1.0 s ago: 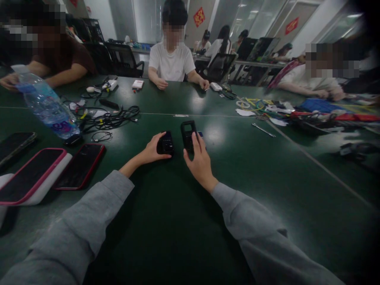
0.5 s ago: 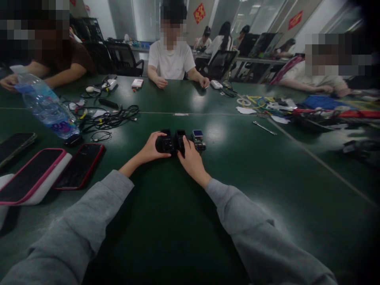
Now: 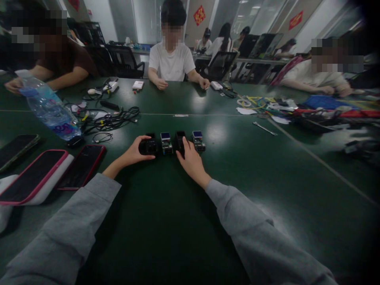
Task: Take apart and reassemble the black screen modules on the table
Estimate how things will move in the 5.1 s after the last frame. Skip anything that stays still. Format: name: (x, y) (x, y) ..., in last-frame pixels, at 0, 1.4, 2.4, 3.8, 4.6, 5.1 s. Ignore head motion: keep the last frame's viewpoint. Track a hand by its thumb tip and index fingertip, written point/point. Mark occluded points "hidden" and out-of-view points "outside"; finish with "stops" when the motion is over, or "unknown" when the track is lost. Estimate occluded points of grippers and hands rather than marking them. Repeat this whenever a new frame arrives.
right hand: (179, 151)/(183, 136) (172, 155)/(169, 146) (179, 149)/(175, 141) (177, 151)/(172, 142) (175, 153)/(170, 146) (174, 152)/(170, 145)

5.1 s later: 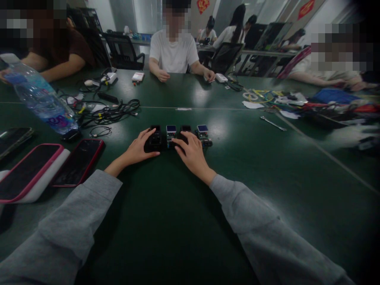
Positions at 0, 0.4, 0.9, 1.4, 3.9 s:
green circuit board with screen: (204, 135) (204, 135) (204, 135) (204, 135) outside
left hand: (159, 155)/(155, 129) (158, 155)/(155, 129) (158, 155)/(156, 129) (151, 138)/(152, 127) (145, 136)/(146, 143)
right hand: (178, 147)/(174, 140) (177, 148)/(172, 139) (178, 147)/(174, 139) (210, 142)/(207, 135) (294, 176)/(323, 155)

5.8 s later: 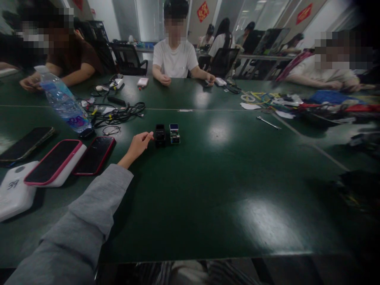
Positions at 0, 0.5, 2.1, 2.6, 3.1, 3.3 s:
black plastic module casing: (160, 135) (160, 135) (160, 135) (160, 135) (166, 135) (167, 135)
black plastic module casing: hidden (297, 172) (164, 155) stops
green circuit board with screen: (175, 134) (175, 134) (188, 142) (243, 158) (341, 188) (341, 188)
left hand: (152, 133)/(153, 140) (152, 133)/(152, 140) (154, 135)/(154, 140) (154, 135)/(155, 139) (156, 136)/(160, 137) (156, 137)/(162, 138)

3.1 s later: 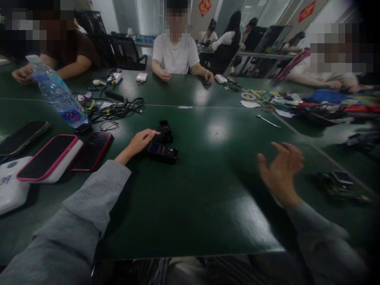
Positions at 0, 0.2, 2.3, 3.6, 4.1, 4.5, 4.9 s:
black plastic module casing: (166, 131) (167, 132) (308, 169) (170, 139) stops
right hand: (248, 155)/(259, 140) (189, 150)/(186, 137) (297, 173)/(322, 166) (181, 142)/(174, 135) (179, 145)/(174, 136) (172, 160)/(175, 133) (168, 162)/(175, 134)

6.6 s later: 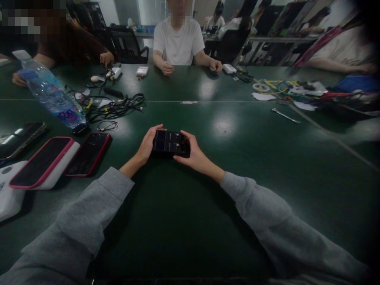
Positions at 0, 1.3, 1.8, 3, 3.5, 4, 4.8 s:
black plastic module casing: (172, 137) (172, 138) (172, 139) (173, 140) (172, 140) (173, 140) (184, 129)
black plastic module casing: (170, 147) (171, 149) (170, 150) (171, 150) (171, 150) (171, 150) (177, 136)
right hand: (175, 159)/(181, 132) (175, 159)/(180, 133) (174, 162)/(179, 132) (174, 162)/(179, 133) (174, 162)/(178, 133) (173, 163)/(178, 132) (180, 143)/(190, 129)

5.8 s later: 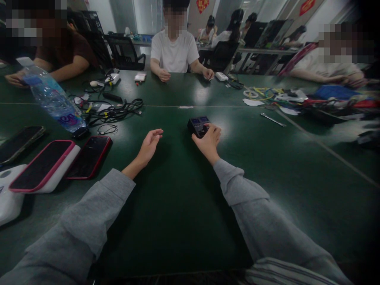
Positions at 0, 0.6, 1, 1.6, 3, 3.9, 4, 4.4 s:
black plastic module casing: (205, 125) (190, 133) stops
black plastic module casing: (197, 128) (179, 134) (179, 132) (178, 133) (169, 127) (164, 134) stops
left hand: (159, 135)/(161, 130) (167, 141)/(171, 134) (172, 151)/(182, 141) (172, 153)/(181, 146) (170, 145)/(169, 140) (167, 145)/(163, 141) (166, 145)/(163, 142) (172, 152)/(172, 137)
right hand: (194, 136)/(206, 126) (180, 149)/(187, 131) (186, 149)/(189, 132) (188, 148)/(189, 139) stops

